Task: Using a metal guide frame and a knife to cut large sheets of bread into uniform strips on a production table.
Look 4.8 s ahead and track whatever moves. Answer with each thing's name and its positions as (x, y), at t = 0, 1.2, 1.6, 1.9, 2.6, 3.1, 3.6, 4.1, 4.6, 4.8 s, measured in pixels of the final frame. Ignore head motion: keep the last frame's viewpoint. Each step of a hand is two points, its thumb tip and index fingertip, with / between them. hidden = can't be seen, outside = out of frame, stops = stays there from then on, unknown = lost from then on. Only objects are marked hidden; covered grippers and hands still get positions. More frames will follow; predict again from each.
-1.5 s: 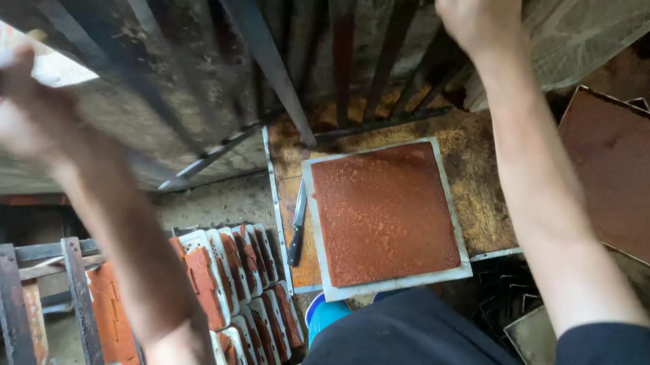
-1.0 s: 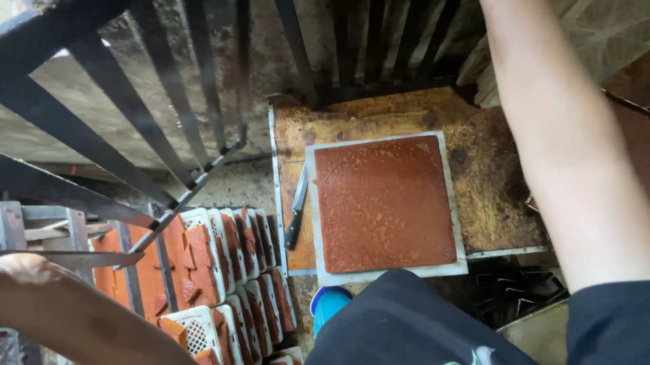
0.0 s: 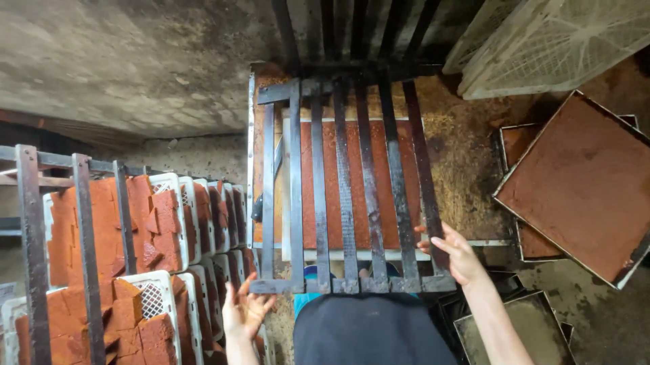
dark slatted metal guide frame: (350, 188) (356, 177) stops
black-handled knife: (268, 182) (269, 179) (262, 187) (281, 163) (314, 158) (308, 206) (304, 273) (305, 295) (308, 140) (307, 135)
left hand: (241, 277)/(254, 268) (268, 200)/(256, 187) (265, 198)/(256, 194) (289, 176)/(284, 174) (315, 163)/(301, 156) (311, 213)/(302, 213) (307, 290)/(303, 294) (296, 319)/(296, 325) (308, 154)/(303, 153) (307, 148)/(302, 144)
right hand: (430, 238)/(424, 218) (327, 251)/(316, 205) (322, 254)/(314, 206) (324, 255)/(318, 205) (326, 255)/(321, 207) (328, 238)/(318, 207) (319, 248)/(315, 204) stops

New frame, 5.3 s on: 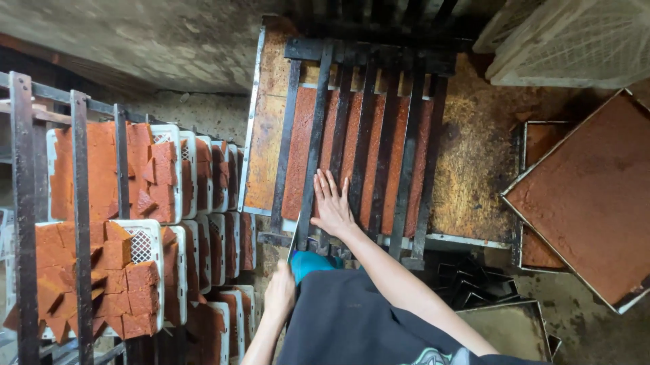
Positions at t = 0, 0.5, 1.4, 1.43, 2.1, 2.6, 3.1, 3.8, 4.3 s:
black-handled knife: (291, 248) (312, 164) (330, 149) (328, 154) (314, 238) (305, 262) (336, 99) (307, 271) (347, 115)
left hand: (289, 269)/(286, 262) (311, 186)/(309, 178) (337, 175)/(324, 163) (336, 176)/(323, 167) (311, 261)/(311, 261) (295, 289)/(299, 291) (330, 115)/(326, 113) (303, 297)/(302, 292) (343, 138)/(338, 127)
right hand: (311, 219)/(315, 173) (337, 229)/(341, 179) (334, 226)/(342, 183) (334, 226)/(341, 182) (332, 220)/(337, 180) (331, 220)/(338, 180) (336, 224)/(341, 180) (334, 224)/(339, 182) (361, 233)/(362, 187)

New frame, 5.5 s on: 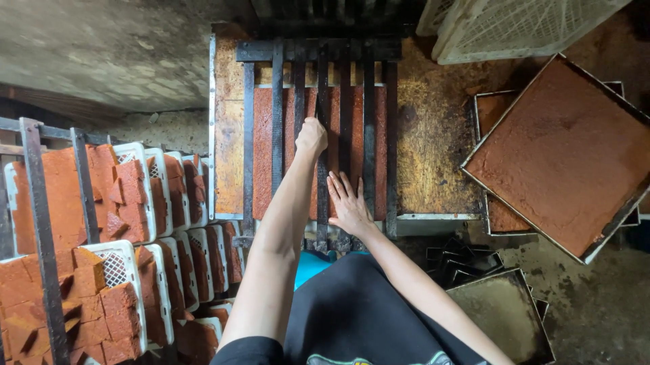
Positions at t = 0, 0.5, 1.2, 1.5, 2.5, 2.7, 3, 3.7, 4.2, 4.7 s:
black-handled knife: (316, 112) (317, 122) (317, 132) (317, 138) (315, 162) (315, 166) (315, 178) (313, 236) (305, 259) (314, 102)
left hand: (316, 120)/(304, 111) (317, 134)/(305, 125) (316, 144)/(310, 141) (314, 148)/(311, 148) (325, 175)/(314, 179) (318, 183)/(313, 185) (315, 194)/(312, 193) (311, 258)/(309, 254) (302, 286)/(303, 283) (313, 121)/(305, 114)
right hand: (330, 222)/(327, 176) (331, 221)/(327, 175) (329, 218)/(328, 176) (328, 218)/(328, 177) (328, 220)/(326, 176) (329, 220)/(326, 176) (337, 207)/(326, 176) (328, 216)/(325, 173) stops

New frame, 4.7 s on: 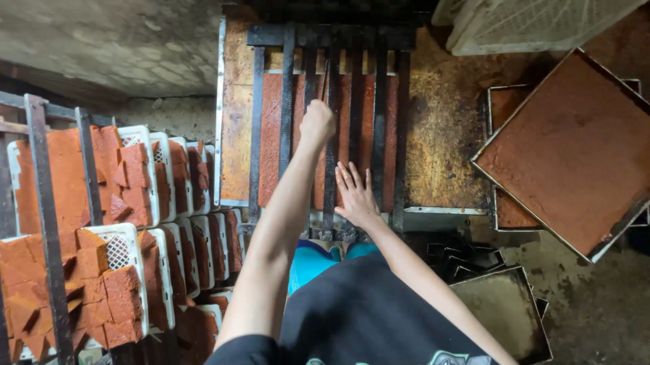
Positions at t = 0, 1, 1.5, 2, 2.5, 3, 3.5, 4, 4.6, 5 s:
black-handled knife: (323, 93) (317, 208) (304, 205) (345, 93) (343, 112) (340, 132) (341, 152) (340, 176) (332, 222) (332, 238)
left hand: (321, 112)/(313, 106) (317, 233)/(313, 229) (302, 239)/(293, 220) (349, 112)/(342, 106) (346, 122)/(332, 109) (343, 143)/(330, 131) (345, 164)/(330, 155) (341, 188)/(328, 179) (336, 245)/(328, 234) (331, 259)/(327, 259)
right hand: (336, 211)/(335, 167) (333, 211)/(332, 169) (338, 211)/(337, 170) (358, 216)/(357, 174) (356, 215)/(355, 174) stops

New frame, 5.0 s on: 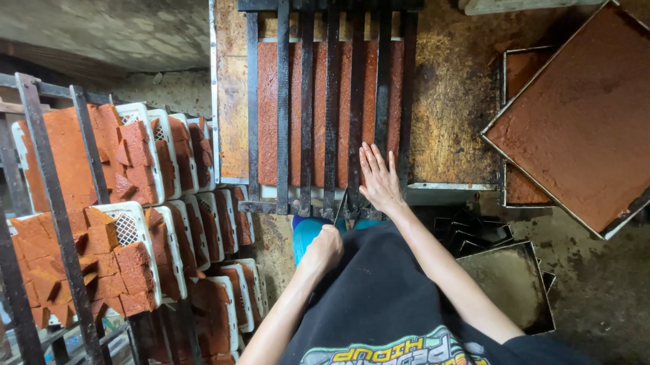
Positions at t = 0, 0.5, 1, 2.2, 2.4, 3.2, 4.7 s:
black-handled knife: (338, 215) (321, 205) (372, 72) (368, 117) (367, 128) (359, 197) (354, 229)
left hand: (337, 236)/(333, 235) (311, 228)/(309, 222) (373, 75)/(363, 63) (370, 127)/(358, 116) (370, 143)/(358, 130) (371, 205)/(358, 190) (355, 241)/(347, 240)
right hand: (359, 188)/(358, 148) (361, 188)/(359, 146) (385, 194)/(385, 153) (383, 192)/(383, 157) (381, 191)/(382, 157) (381, 190)/(381, 153) (381, 189)/(379, 150)

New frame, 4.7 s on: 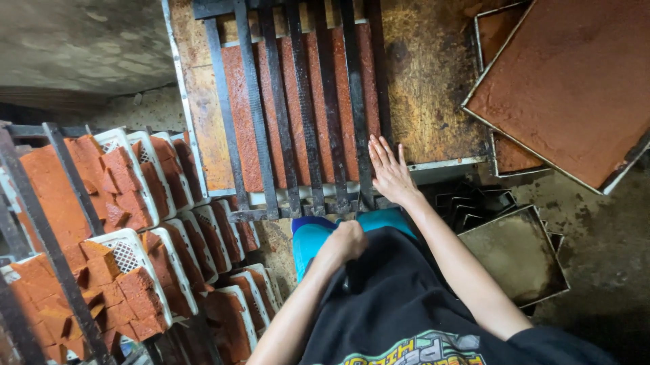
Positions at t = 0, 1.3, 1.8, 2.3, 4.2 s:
black-handled knife: (355, 223) (356, 125) (358, 200) (308, 204) (222, 129)
left hand: (359, 235)/(351, 235) (362, 134)/(355, 133) (370, 206)/(364, 203) (312, 206)/(313, 211) (233, 156)/(217, 148)
right hand: (376, 180)/(368, 141) (379, 181)/(370, 149) (379, 181)/(370, 150) (354, 199)/(339, 167) unknown

